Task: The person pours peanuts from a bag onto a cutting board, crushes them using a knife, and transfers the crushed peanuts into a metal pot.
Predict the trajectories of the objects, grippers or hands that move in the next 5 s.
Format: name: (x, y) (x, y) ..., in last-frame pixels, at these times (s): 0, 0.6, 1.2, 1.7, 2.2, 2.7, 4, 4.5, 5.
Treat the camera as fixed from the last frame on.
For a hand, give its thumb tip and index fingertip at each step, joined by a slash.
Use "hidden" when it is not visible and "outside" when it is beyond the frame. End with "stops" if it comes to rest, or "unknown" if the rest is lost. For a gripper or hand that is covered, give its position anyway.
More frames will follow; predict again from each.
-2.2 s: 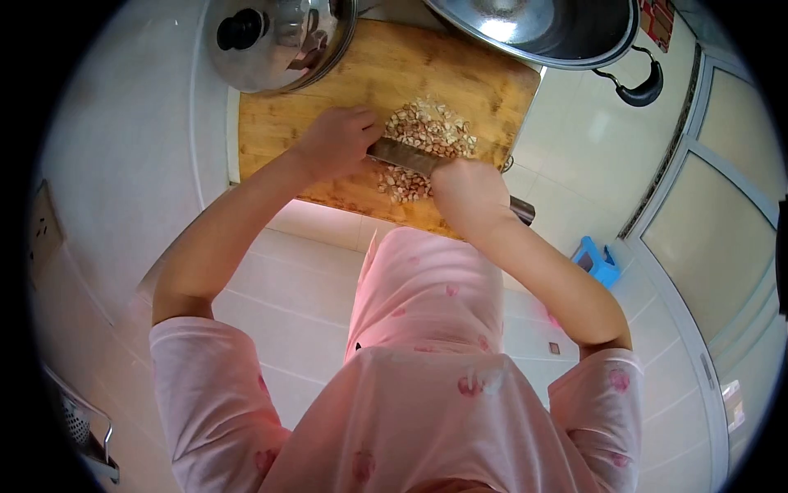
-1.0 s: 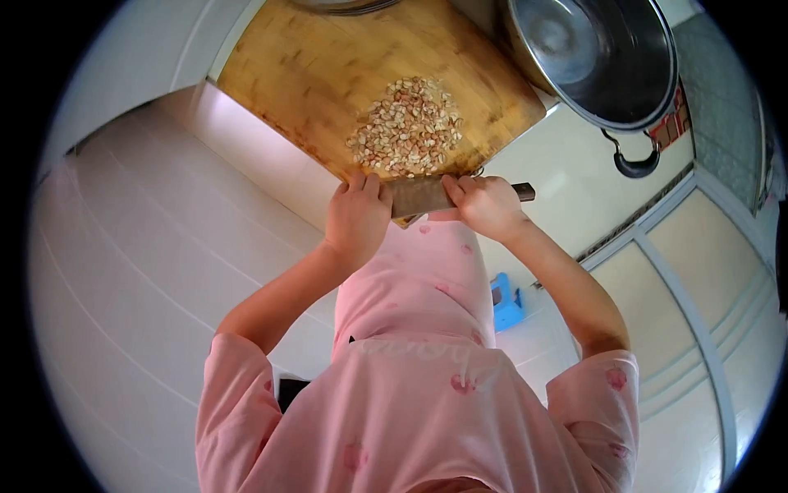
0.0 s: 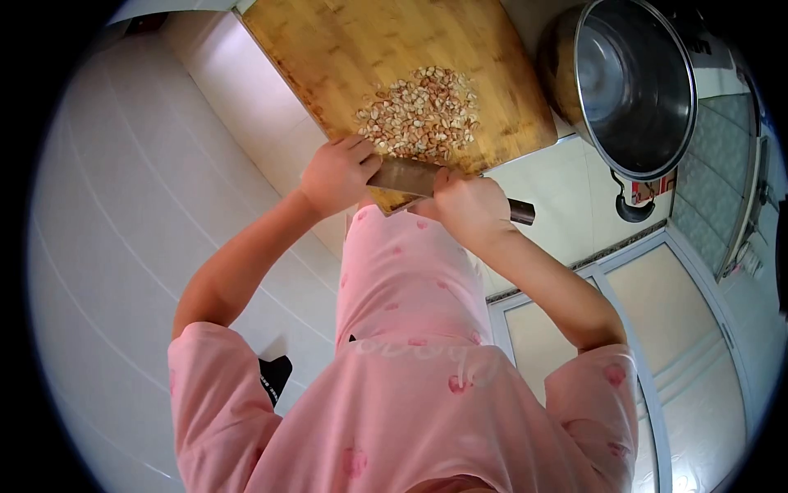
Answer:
cleaver with dark wooden handle: (426, 181) (435, 170) (432, 163) (438, 162) (435, 150) (448, 148) (443, 135) (445, 130) (467, 175)
left hand: (364, 174)/(375, 162) (377, 176)/(377, 169) (370, 166)/(374, 154) (378, 159)/(376, 151) (369, 149)/(371, 142) (382, 149)/(383, 143) (377, 123)/(380, 118) (376, 120)/(378, 114) (408, 169)/(410, 162)
right hand: (444, 200)/(452, 187) (462, 182)/(453, 163) (462, 175)/(460, 168) (465, 177)/(455, 156) (464, 172)/(466, 166) (469, 164)/(461, 144) (470, 155)/(466, 146) (471, 146)/(471, 147) (488, 189)/(481, 165)

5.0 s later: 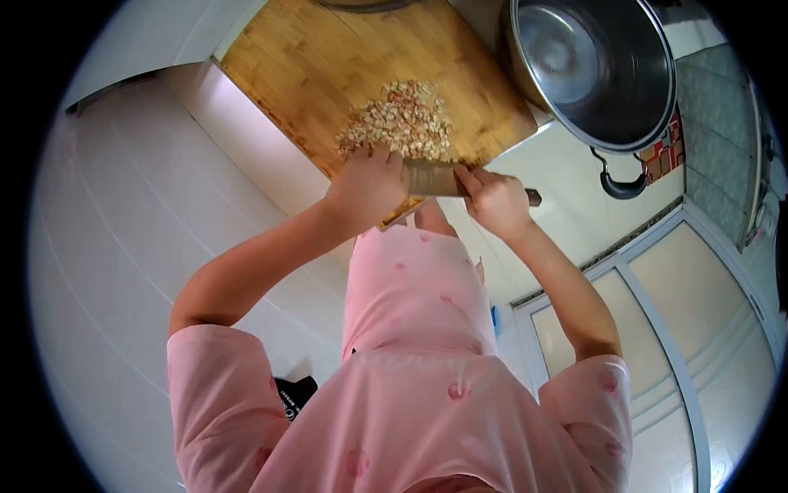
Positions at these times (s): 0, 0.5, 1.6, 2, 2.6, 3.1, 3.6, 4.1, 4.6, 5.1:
cleaver with dark wooden handle: (443, 180) (447, 172) (442, 175) (437, 175) (435, 147) (445, 145) (428, 137) (444, 130) (420, 132) (428, 132)
left hand: (382, 184)/(383, 177) (388, 175)/(387, 168) (384, 179)/(383, 174) (379, 178)/(380, 172) (374, 167)/(373, 162) (380, 163)/(382, 157) (365, 148)/(367, 141) (374, 135)/(376, 132) (360, 125)/(360, 121) (367, 124)/(368, 121)
right hand: (470, 191)/(459, 168) (473, 183)/(464, 168) (470, 187)/(466, 176) (467, 189)/(465, 181) (466, 153)/(467, 152) (470, 155)/(464, 143) (458, 155)/(459, 154) (465, 142)/(464, 134) (447, 156)/(448, 158) (461, 152)/(461, 152)

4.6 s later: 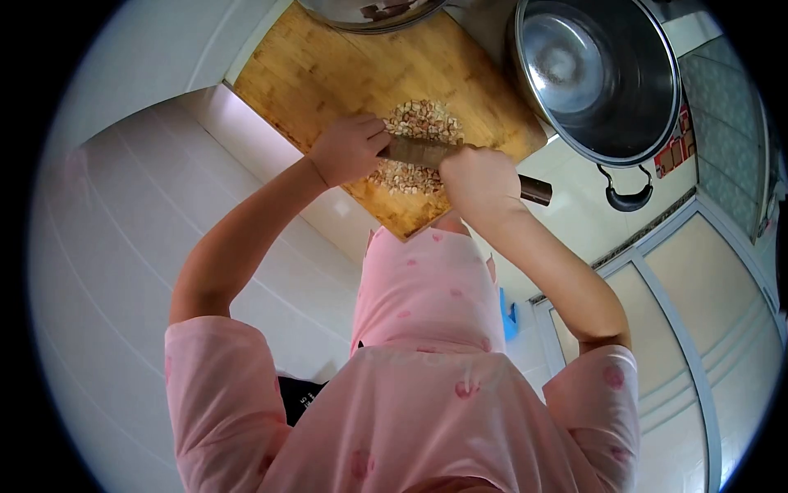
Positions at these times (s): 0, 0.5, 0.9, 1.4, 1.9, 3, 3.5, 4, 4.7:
cleaver with dark wooden handle: (436, 155) (443, 152) (449, 152) (447, 139) (459, 140) (458, 129) (455, 122) (453, 166) (500, 190)
left hand: (378, 150)/(378, 146) (385, 148)/(386, 146) (388, 149)/(391, 144) (382, 139)/(385, 135) (395, 131)/(395, 129) (395, 114)/(399, 108) (390, 111)/(396, 101) (414, 183)/(431, 131) (394, 186)/(343, 137)
right hand: (462, 178)/(463, 179) (475, 170)/(475, 169) (474, 172)/(475, 167) (476, 156)/(478, 157) (477, 159)/(474, 145) (475, 152)/(476, 145) (478, 146)/(482, 146) (467, 197)/(464, 162) (500, 232)/(495, 236)

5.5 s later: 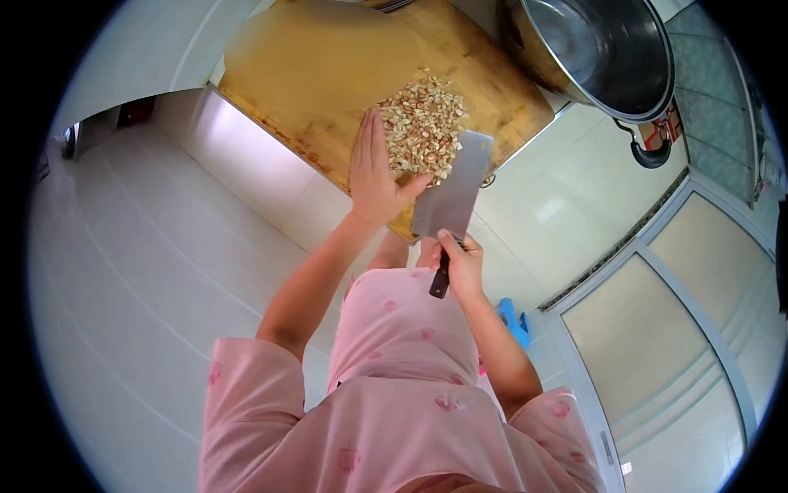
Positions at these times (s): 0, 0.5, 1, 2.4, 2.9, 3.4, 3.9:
cleaver with dark wooden handle: (453, 197) (407, 206) (562, 171) (484, 142) (425, 123) (651, 85) (678, 103)
pile of crushed peanuts: (421, 128) (398, 165) (680, 111) (438, 100) (419, 92) (655, 29) (609, 20)
left hand: (429, 174)/(379, 116) (416, 172)/(388, 130) (623, 124)/(624, 46) (436, 128)/(414, 52) (448, 119)/(419, 51) (676, 53)/(665, 6) unknown
right hand: (442, 230)/(439, 239) (401, 237)/(402, 248) (538, 219)/(535, 240) (468, 177)/(459, 183) (413, 165)/(413, 178) (633, 109)/(623, 124) (667, 133)/(658, 149)

